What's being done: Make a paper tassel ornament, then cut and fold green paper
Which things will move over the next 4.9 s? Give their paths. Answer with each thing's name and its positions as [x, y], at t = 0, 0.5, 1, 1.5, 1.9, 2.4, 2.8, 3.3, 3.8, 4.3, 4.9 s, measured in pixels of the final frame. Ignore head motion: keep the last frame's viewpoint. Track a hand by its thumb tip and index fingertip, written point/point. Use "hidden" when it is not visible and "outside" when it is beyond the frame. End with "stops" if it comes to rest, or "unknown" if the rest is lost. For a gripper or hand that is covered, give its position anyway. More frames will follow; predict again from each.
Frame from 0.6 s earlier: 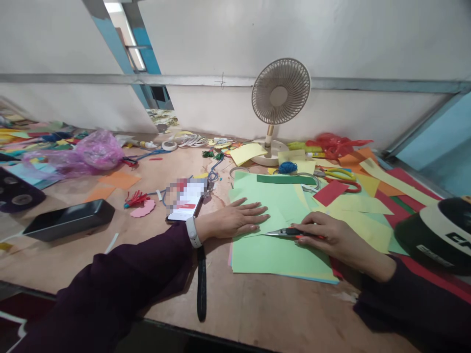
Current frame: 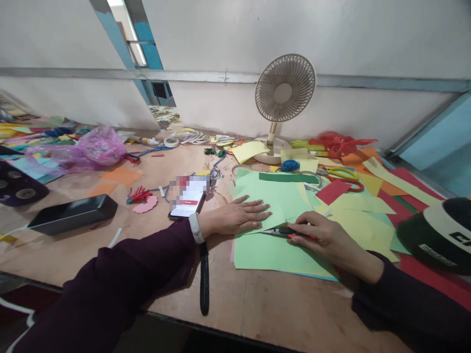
orange utility knife: [287, 231] [281, 235] [282, 233] [279, 235] [274, 235] [272, 244] [272, 258] stops
light green paper piece with notched edge: hidden hidden hidden hidden hidden hidden [272, 217] [273, 217] [299, 191] [337, 190] [341, 189]
left hand: [261, 227]/[274, 215] [260, 227]/[274, 216] [260, 227]/[273, 214] [254, 219]/[266, 208] [254, 219]/[266, 209] [254, 220]/[265, 209] [255, 220]/[266, 206] [256, 221]/[268, 205] [256, 222]/[266, 202] [255, 230]/[266, 206] [249, 226]/[262, 210]
right hand: [294, 237]/[286, 229] [290, 240]/[282, 233] [291, 238]/[283, 231] [287, 239]/[279, 232] [281, 239]/[274, 232] [278, 248]/[268, 240] [294, 214]/[294, 215] [282, 215]/[283, 199] [321, 191]/[321, 182] [359, 194]/[359, 187] [316, 225]/[305, 201]

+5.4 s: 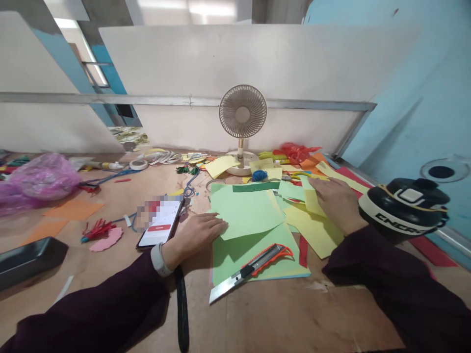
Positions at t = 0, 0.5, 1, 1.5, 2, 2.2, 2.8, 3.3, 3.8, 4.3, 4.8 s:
large light green paper sheet: [247, 213] [247, 215] [247, 214] [245, 231] [243, 229] [242, 232] [245, 234] [246, 235] [245, 228] stops
light green paper strip: [311, 195] [322, 197] [311, 212] [319, 216] stops
left hand: [222, 230]/[229, 229] [224, 233]/[225, 235] [225, 233]/[225, 235] [239, 263]/[239, 242] [225, 239]/[225, 216] [224, 239]/[212, 206] [220, 250]/[229, 250] [229, 251]/[226, 253] [229, 243]/[222, 251] [227, 232]/[219, 242] [225, 232]/[218, 242]
right hand: [318, 190]/[307, 183] [325, 182]/[316, 172] [300, 220]/[294, 204] [266, 239]/[249, 237] [263, 232]/[273, 244] [263, 233]/[277, 245] [268, 232]/[261, 230] [265, 234]/[267, 242] [267, 226]/[272, 236] [270, 227]/[275, 233] [271, 227]/[275, 233]

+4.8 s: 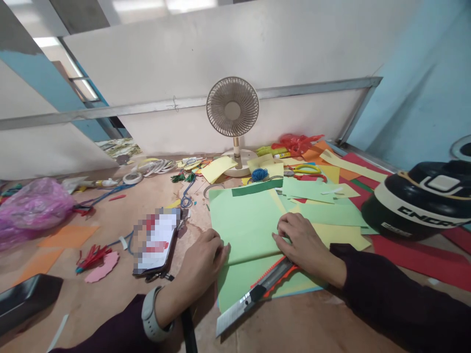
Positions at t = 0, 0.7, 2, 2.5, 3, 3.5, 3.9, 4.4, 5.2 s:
left hand: [227, 245]/[221, 257] [236, 255]/[258, 249] [249, 280]/[260, 247] [254, 298]/[267, 254] [255, 299]/[268, 254] [254, 299]/[267, 254] [254, 301]/[267, 254] [256, 311]/[266, 253] unknown
right hand: [277, 233]/[282, 240] [276, 234]/[281, 237] [292, 333]/[271, 253] [298, 343]/[275, 257] [292, 338]/[277, 254] [295, 336]/[274, 250] [296, 331]/[273, 248] stops

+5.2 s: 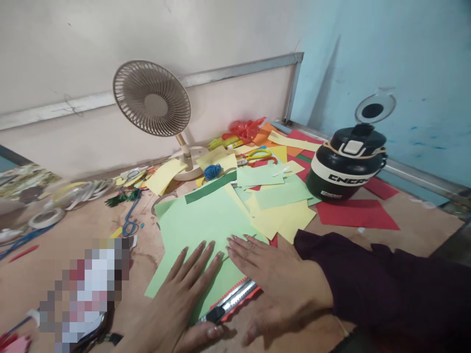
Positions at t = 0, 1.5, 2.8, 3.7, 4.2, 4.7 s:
right hand: [249, 350]/[227, 252] [243, 300]/[226, 249] [244, 256]/[254, 247] [240, 249]/[255, 247] [243, 247]/[254, 247] [243, 240]/[244, 233]

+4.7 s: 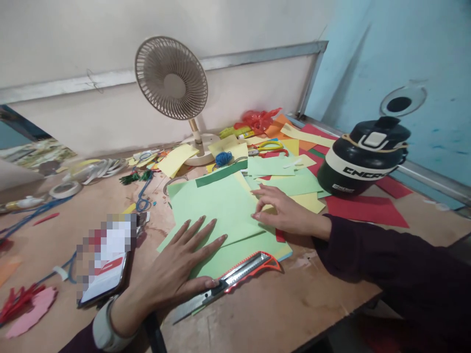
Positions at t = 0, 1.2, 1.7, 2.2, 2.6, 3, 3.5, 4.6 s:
large light green paper sheet: [217, 223] [208, 235] [193, 235] [207, 235] [218, 231] [183, 210] [213, 242] [213, 226]
right hand: [253, 222]/[253, 217] [291, 276]/[258, 239] [219, 312]/[193, 264] [284, 268]/[260, 232] [216, 215]/[221, 206] [210, 217]/[206, 199] [235, 244]/[217, 243] [233, 227]/[246, 227]

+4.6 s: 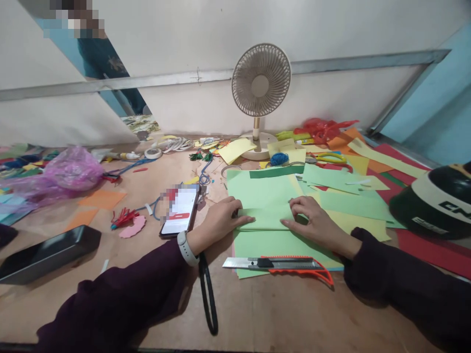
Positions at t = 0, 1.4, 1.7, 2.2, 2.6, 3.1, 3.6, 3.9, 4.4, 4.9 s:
orange utility knife: [277, 265] [277, 265] [277, 265] [277, 265] [277, 265] [277, 265] [277, 265] [272, 266] [290, 262] [311, 195]
left hand: [254, 218]/[239, 216] [263, 260]/[275, 226] [263, 262]/[273, 225] [264, 264]/[270, 219] [265, 269]/[274, 225] [251, 276]/[263, 228] [236, 276]/[249, 231] [234, 275]/[242, 231] [258, 239]/[257, 203] [257, 236]/[260, 206]
right hand: [283, 220]/[297, 225] [288, 214]/[289, 208] [280, 261]/[264, 222] [281, 268]/[266, 223] [284, 278]/[267, 225] [299, 279]/[280, 226] [309, 275]/[293, 228] [290, 281]/[283, 264] [306, 271]/[299, 261] [321, 201]/[315, 195]

